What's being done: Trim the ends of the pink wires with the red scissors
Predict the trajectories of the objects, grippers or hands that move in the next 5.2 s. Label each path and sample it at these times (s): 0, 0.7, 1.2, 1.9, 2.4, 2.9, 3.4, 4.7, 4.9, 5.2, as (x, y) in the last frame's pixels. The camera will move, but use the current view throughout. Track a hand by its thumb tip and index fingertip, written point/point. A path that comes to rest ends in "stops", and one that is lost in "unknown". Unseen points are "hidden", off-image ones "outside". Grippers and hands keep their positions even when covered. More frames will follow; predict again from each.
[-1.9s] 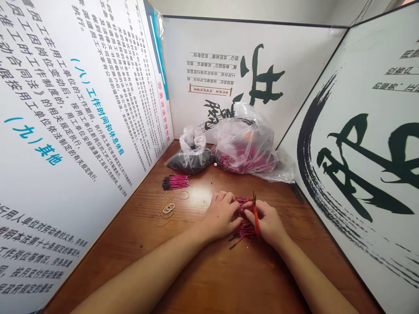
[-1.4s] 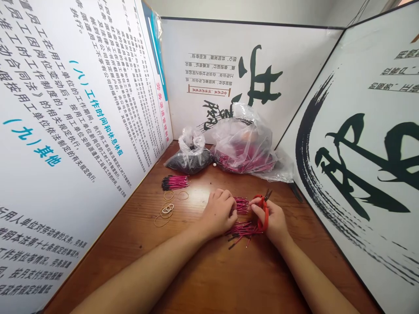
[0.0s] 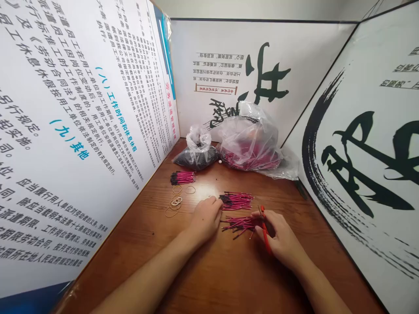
red-handled scissors: (264, 230) (261, 230) (260, 232) (255, 235) (256, 238) (257, 237) (257, 238) (258, 231) stops
loose bunch of pink wires: (241, 224) (242, 226) (245, 227) (241, 231) (239, 235) (240, 238) (244, 243) (242, 227) stops
left hand: (220, 209)/(222, 213) (230, 221)/(236, 222) (231, 228)/(240, 228) (229, 229)/(235, 231) (224, 218)/(229, 223) (226, 225)/(228, 229) (221, 216)/(223, 217) (226, 226)/(228, 226) (222, 230)/(223, 229) (222, 227)/(222, 229)
right hand: (253, 226)/(253, 216) (250, 227)/(250, 217) (249, 229)/(250, 220) (247, 234)/(251, 231) (247, 235)/(253, 234) (248, 235)/(254, 235) (249, 235)/(256, 236) (249, 228)/(252, 226) (251, 228)/(257, 229) (252, 228)/(257, 229)

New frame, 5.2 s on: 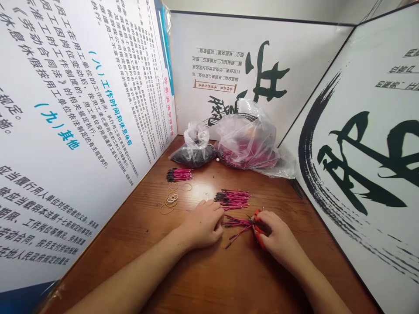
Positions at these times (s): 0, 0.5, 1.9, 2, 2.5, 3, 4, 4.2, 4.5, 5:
red-handled scissors: (257, 227) (261, 227) (272, 225) (279, 221) (287, 219) (277, 217) (269, 221) (265, 222) (261, 222) (261, 221)
loose bunch of pink wires: (240, 223) (240, 222) (244, 222) (245, 222) (248, 222) (244, 224) stops
left hand: (218, 224)/(219, 226) (220, 221)/(221, 224) (221, 221)/(223, 222) (220, 219)/(221, 221) (233, 206)/(234, 209) (225, 203)/(229, 205) (224, 207)/(226, 207) (225, 202)/(226, 202) (226, 201)/(223, 200) (227, 196)/(217, 199)
right hand: (248, 225)/(253, 226) (250, 224)/(255, 226) (257, 217)/(258, 220) (263, 213)/(264, 217) (275, 211)/(276, 212) (261, 209)/(262, 208) (257, 215)/(259, 215) (255, 217)/(258, 217) stops

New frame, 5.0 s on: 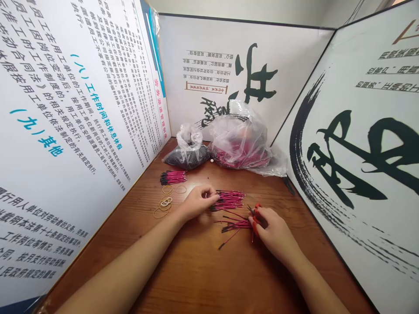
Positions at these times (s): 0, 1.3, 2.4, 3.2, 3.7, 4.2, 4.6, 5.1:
left hand: (220, 197)/(211, 201) (211, 190)/(215, 193) (230, 205)/(233, 209) (231, 218)/(230, 221) (225, 208)/(225, 210) (237, 220)/(231, 215) (227, 207)/(224, 208) (227, 213)/(224, 215)

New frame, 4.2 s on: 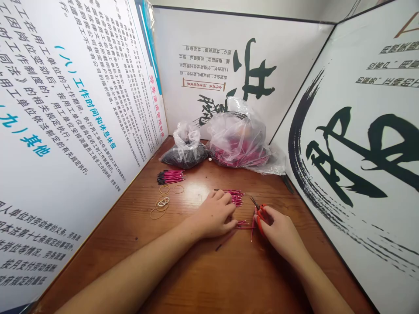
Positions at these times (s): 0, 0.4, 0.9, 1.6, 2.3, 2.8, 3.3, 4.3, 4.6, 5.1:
red-handled scissors: (259, 215) (259, 214) (257, 218) (258, 220) (261, 218) (261, 217) (252, 225) (262, 218) (259, 219) (259, 221)
loose bunch of pink wires: (241, 224) (234, 225) (234, 225) (236, 225) (236, 225) (240, 226) (241, 224) (253, 223) (246, 224) (244, 223)
left hand: (235, 219)/(229, 215) (225, 206)/(222, 207) (225, 213)/(222, 215) (222, 203)/(223, 204) (217, 196)/(221, 198) (229, 217)/(226, 218) (232, 229)/(236, 220) (230, 213)/(229, 215) (237, 222)/(235, 222) (233, 225)/(231, 223)
right hand: (253, 216)/(257, 219) (253, 216)/(257, 220) (249, 217)/(255, 221) (248, 215)/(249, 211) (251, 213)/(252, 210) (251, 213)/(252, 213) (244, 226)/(251, 228) (255, 216)/(257, 215) (253, 219)/(255, 219) (251, 220)/(255, 222)

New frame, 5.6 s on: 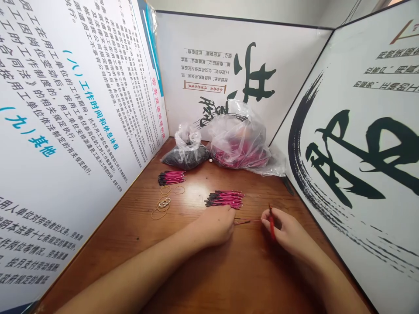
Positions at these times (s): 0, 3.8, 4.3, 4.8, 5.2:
red-handled scissors: (272, 225) (227, 216) (228, 215) (224, 211) (222, 189)
left hand: (232, 223)/(230, 222) (230, 206)/(225, 210) (231, 207)/(227, 210) (227, 198)/(221, 204) (225, 179)/(224, 183)

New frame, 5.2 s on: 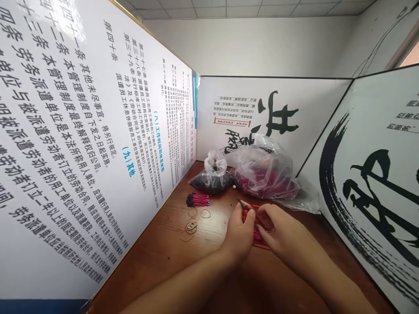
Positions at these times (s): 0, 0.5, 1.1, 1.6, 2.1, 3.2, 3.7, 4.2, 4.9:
red-handled scissors: (253, 218) (280, 201) (285, 218) (287, 216) (287, 217) (288, 219) stops
left hand: (256, 209)/(255, 212) (245, 200)/(243, 197) (252, 190)/(247, 195) (252, 190)/(249, 193) (251, 190)/(251, 193) stops
right hand: (260, 225)/(257, 224) (279, 207)/(278, 204) (278, 217)/(286, 226) (277, 217)/(284, 221) (278, 217)/(286, 221) (279, 218)/(286, 224) (279, 219)/(289, 228) stops

